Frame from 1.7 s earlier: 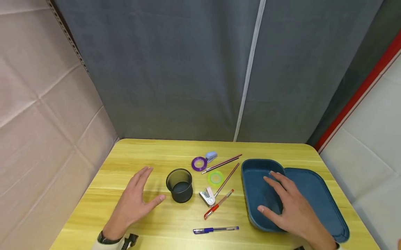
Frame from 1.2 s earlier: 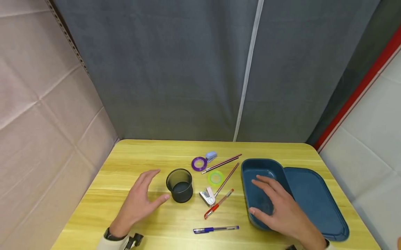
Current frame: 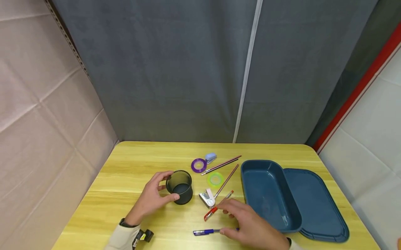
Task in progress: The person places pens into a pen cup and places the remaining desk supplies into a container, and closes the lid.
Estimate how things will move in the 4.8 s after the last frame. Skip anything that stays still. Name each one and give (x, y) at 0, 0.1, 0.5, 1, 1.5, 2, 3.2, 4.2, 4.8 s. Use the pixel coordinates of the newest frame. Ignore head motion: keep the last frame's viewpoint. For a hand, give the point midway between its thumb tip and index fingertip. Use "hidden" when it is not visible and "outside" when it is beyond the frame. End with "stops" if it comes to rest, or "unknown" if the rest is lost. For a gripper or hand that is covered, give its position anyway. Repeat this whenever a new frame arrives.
blue pen: (212, 231) (212, 231) (212, 231) (212, 231) (212, 231) (211, 233) (210, 225) (201, 192) (193, 175)
right hand: (217, 222) (215, 224) (208, 232) (206, 233) (206, 237) (208, 239) (207, 229) (201, 197) (192, 178)

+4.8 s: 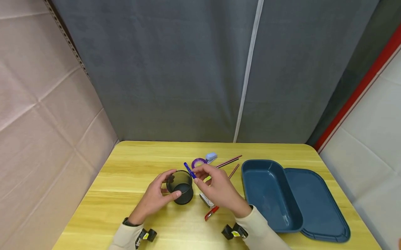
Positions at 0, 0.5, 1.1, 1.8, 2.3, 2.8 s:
blue pen: (194, 176) (189, 171) (185, 170) (184, 177) stops
right hand: (192, 179) (186, 169) (184, 168) (186, 170) (187, 170) (193, 171)

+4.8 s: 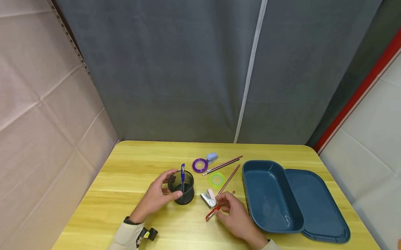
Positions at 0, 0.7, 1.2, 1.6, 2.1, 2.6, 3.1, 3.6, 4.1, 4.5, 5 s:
red pen: (219, 208) (223, 211) (221, 215) (221, 216) (218, 214) (215, 208) (214, 198) (212, 188) (208, 184) (202, 174) (194, 169)
right hand: (215, 207) (216, 214) (213, 218) (212, 219) (212, 218) (212, 213) (211, 202) (209, 189) (205, 177) (202, 166) (197, 161)

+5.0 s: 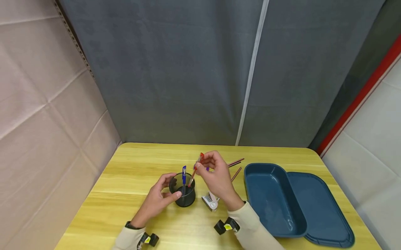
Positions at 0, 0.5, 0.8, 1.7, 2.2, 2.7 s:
red pen: (195, 171) (190, 175) (186, 181) stops

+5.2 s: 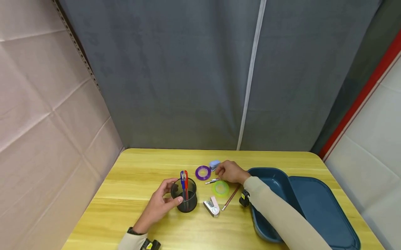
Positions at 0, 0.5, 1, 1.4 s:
red pencil: (216, 179) (217, 180) (216, 177) (216, 171)

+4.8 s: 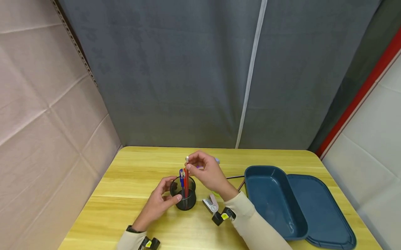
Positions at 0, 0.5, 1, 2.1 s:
right hand: (185, 165) (188, 168) (191, 166) (204, 163)

